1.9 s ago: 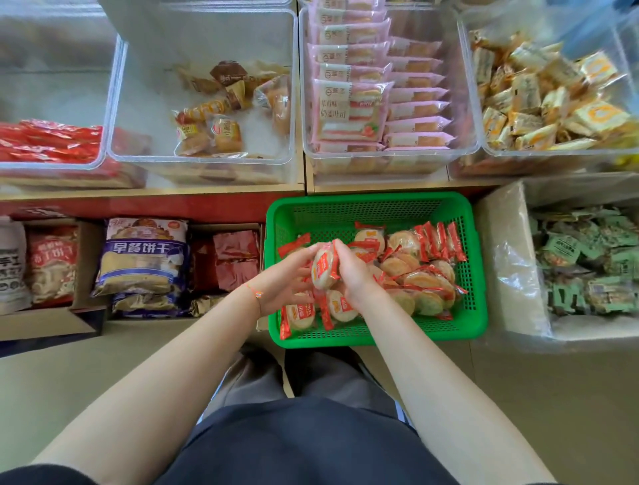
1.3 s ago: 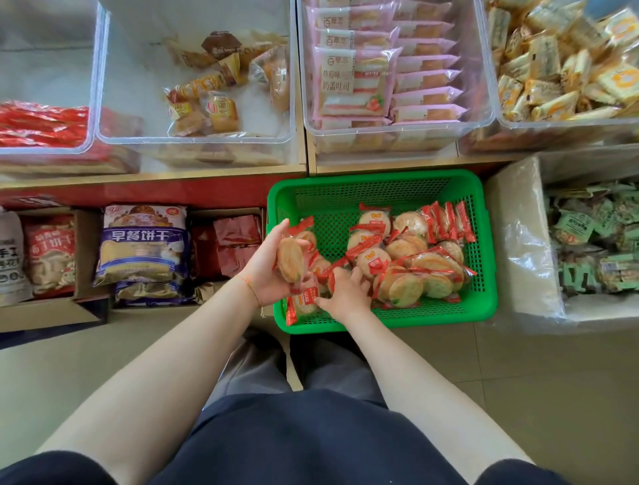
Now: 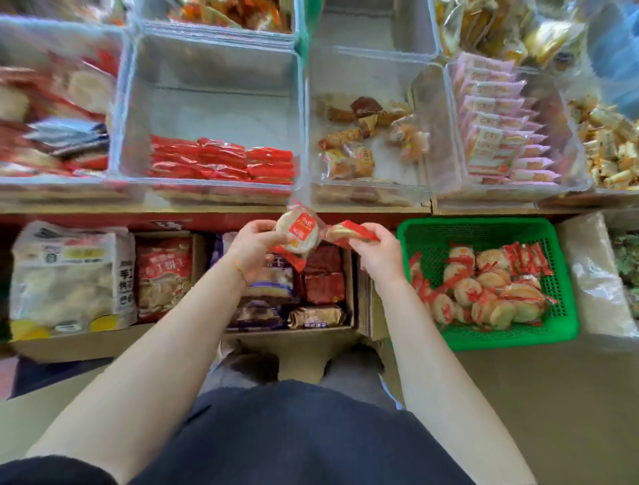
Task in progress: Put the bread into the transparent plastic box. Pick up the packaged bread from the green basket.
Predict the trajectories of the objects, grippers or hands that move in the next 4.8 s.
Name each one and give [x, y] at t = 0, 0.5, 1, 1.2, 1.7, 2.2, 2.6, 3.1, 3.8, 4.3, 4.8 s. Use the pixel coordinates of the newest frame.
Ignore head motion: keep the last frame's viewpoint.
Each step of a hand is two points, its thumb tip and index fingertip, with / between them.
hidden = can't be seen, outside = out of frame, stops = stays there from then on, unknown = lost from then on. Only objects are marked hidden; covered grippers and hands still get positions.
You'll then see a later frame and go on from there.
round bread in red-edged wrapper: [299, 232] [213, 174] [165, 76] [191, 109] hidden hidden hidden hidden hidden hidden hidden
round bread in red-edged wrapper: [349, 235] [258, 198] [223, 77] [215, 89] [185, 97] [179, 118] [175, 118] [175, 118] hidden hidden hidden
left hand: [291, 241]/[287, 230] [197, 160]/[201, 167] [148, 62]/[162, 64] [184, 103]/[193, 101] [178, 129]/[180, 135] [163, 129]/[171, 116] [165, 130]/[170, 114] [261, 135]/[266, 136] [453, 269]/[452, 272] [451, 284]/[445, 290] [474, 273]/[462, 270]
right hand: [350, 243]/[355, 231] [273, 194]/[279, 194] [244, 93]/[248, 86] [236, 104]/[239, 95] [206, 102]/[201, 97] [185, 126]/[183, 136] [198, 116]/[199, 106] [294, 183]/[289, 195] [474, 283]/[470, 268] [498, 289]/[487, 291] [485, 261]/[485, 265]

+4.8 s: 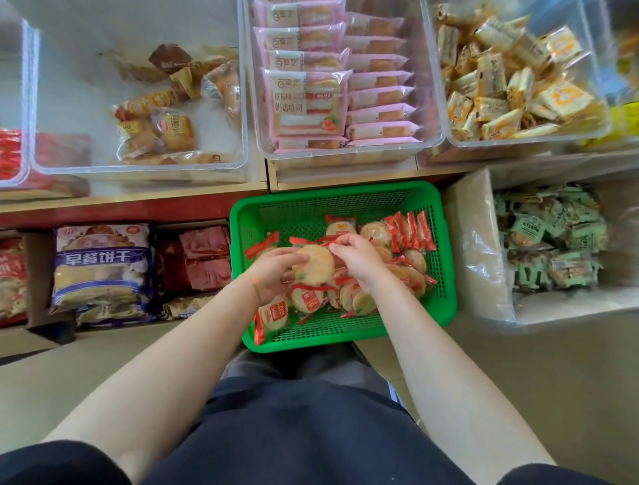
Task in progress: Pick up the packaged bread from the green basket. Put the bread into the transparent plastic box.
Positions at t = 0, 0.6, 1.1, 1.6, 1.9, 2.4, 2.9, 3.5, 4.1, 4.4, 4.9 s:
round bread in red-edged wrapper: [315, 265] [292, 274] [259, 266] [199, 263] [74, 247] outside outside outside outside outside outside
round bread in red-edged wrapper: [332, 278] [326, 283] [321, 259] [256, 234] [122, 244] outside outside outside hidden hidden hidden
left hand: [309, 260]/[307, 256] [280, 271]/[293, 262] [237, 230]/[289, 245] [194, 276]/[213, 257] [40, 263]/[61, 248] outside outside outside outside outside outside
right hand: [328, 244]/[330, 249] [333, 277]/[344, 251] [320, 261]/[326, 256] [259, 227]/[257, 228] [122, 233]/[125, 236] outside outside outside outside outside outside

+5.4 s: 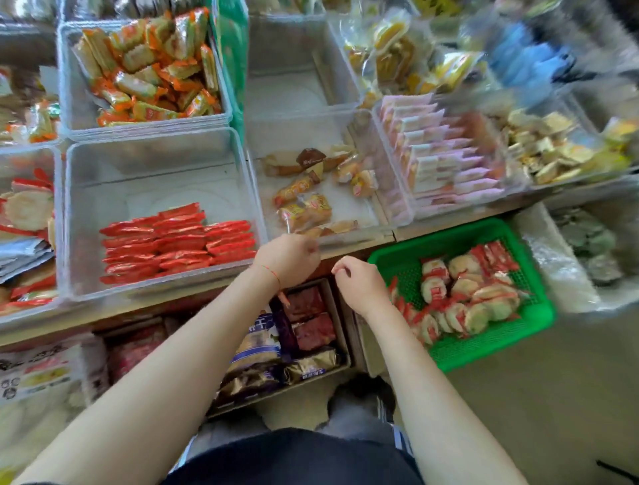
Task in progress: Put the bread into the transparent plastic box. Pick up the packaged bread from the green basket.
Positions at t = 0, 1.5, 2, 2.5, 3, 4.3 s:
round bread in red-edged wrapper: hidden [411, 278] [409, 284] [356, 301] [120, 309] [142, 186]
round bread in red-edged wrapper: hidden [433, 325] [440, 291] [382, 298] [135, 318] [152, 182]
left hand: [315, 249]/[311, 261] [412, 282]/[400, 280] [411, 284]/[400, 275] [351, 292]/[362, 283] [122, 292]/[132, 283] [143, 189]/[147, 176]
right hand: [342, 270]/[332, 275] [426, 310]/[413, 297] [438, 285]/[438, 282] [377, 285]/[371, 278] [129, 297]/[153, 280] [160, 195]/[150, 179]

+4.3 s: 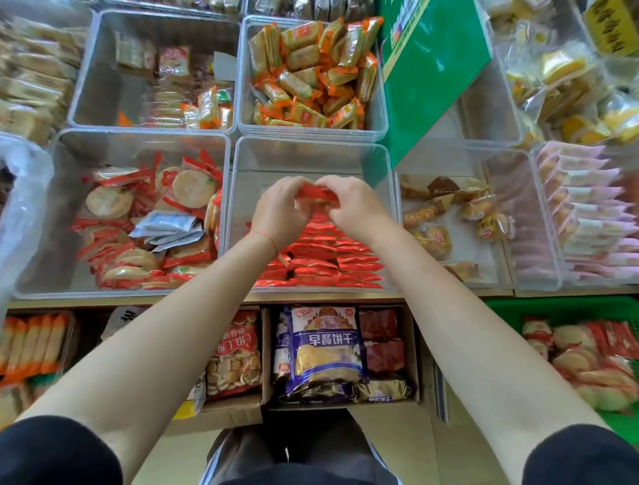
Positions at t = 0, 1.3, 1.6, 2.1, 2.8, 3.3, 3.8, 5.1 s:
round bread in red-edged wrapper: [310, 197] [277, 212] hidden hidden hidden hidden hidden hidden
round bread in red-edged wrapper: [321, 195] [312, 218] [307, 217] hidden hidden hidden hidden hidden
round bread in red-edged wrapper: hidden hidden hidden hidden hidden [550, 358] [560, 376] [501, 344]
round bread in red-edged wrapper: hidden hidden hidden hidden hidden [567, 396] [593, 355] [580, 353]
left hand: [309, 200]/[312, 187] [256, 207]/[232, 166] [257, 207]/[232, 165] [256, 212]/[232, 169] [465, 299]/[452, 310] [549, 394]/[537, 397] [626, 420]/[579, 358] [542, 332]/[547, 337]
right hand: [319, 207]/[312, 189] [316, 204]/[333, 219] [303, 193]/[314, 199] [321, 213]/[322, 207] [479, 315]/[471, 317] [587, 405]/[564, 384] [588, 369]/[581, 361] [588, 339]/[573, 345]

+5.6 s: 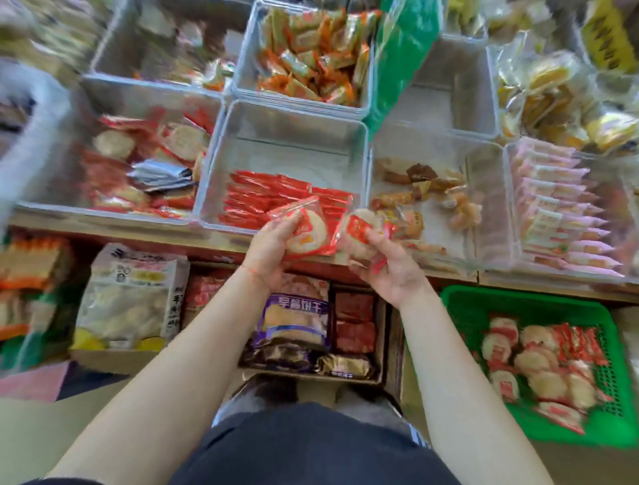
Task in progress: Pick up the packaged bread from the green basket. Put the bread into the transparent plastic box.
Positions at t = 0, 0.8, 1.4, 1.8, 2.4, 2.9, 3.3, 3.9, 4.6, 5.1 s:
round bread in red-edged wrapper: [361, 234] [296, 140] [249, 149] [266, 123] [251, 162] [246, 159] [257, 160] stops
round bread in red-edged wrapper: hidden hidden hidden hidden hidden hidden hidden [472, 355] [525, 365] [517, 379]
round bread in red-edged wrapper: hidden hidden hidden hidden hidden hidden hidden [484, 373] [520, 378] [512, 380]
left hand: [304, 218]/[310, 219] [238, 162]/[226, 126] [234, 168]/[229, 130] [236, 168]/[229, 130] [235, 169]/[230, 133] [235, 169]/[231, 133] [240, 170]/[229, 131] [395, 277]/[383, 281] [492, 381]/[480, 370] [477, 366]/[466, 359]
right hand: [364, 235]/[353, 230] [292, 139]/[300, 134] [253, 151]/[254, 149] [265, 121]/[268, 115] [257, 151]/[263, 170] [245, 150]/[257, 154] [268, 160]/[269, 160] [373, 297]/[371, 301] [474, 389]/[464, 375] [483, 365]/[483, 354]

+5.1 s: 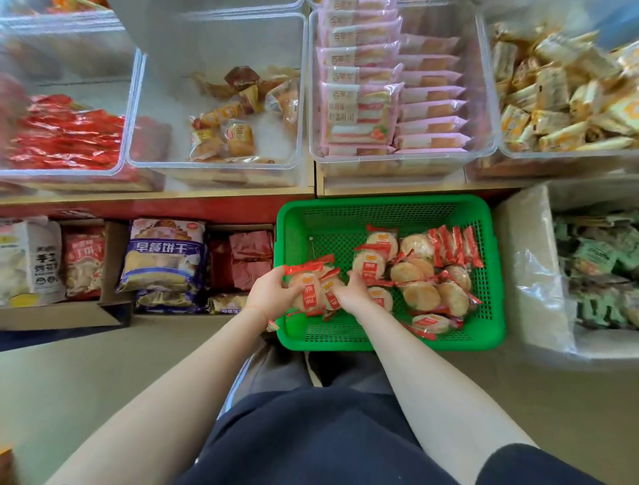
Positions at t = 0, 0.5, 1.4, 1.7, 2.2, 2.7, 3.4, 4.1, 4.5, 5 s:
round bread in red-edged wrapper: [307, 288] [298, 292] [58, 237] outside outside outside [74, 63] [71, 94] [82, 95] [82, 95]
round bread in red-edged wrapper: [332, 292] [335, 290] [56, 221] outside [31, 75] [66, 106] [80, 104] hidden hidden hidden
left hand: [301, 283]/[297, 278] [293, 284]/[290, 277] [67, 189]/[108, 204] outside/[0, 183] outside outside outside outside/[2, 74] outside/[10, 93] [257, 228]/[264, 230]
right hand: [333, 284]/[349, 273] [336, 288]/[347, 282] [111, 206]/[114, 210] [14, 152]/[15, 158] [76, 84]/[72, 74] [81, 102]/[103, 113] [78, 62]/[90, 60] [58, 83]/[77, 76] [34, 110]/[37, 118] [278, 243]/[276, 250]

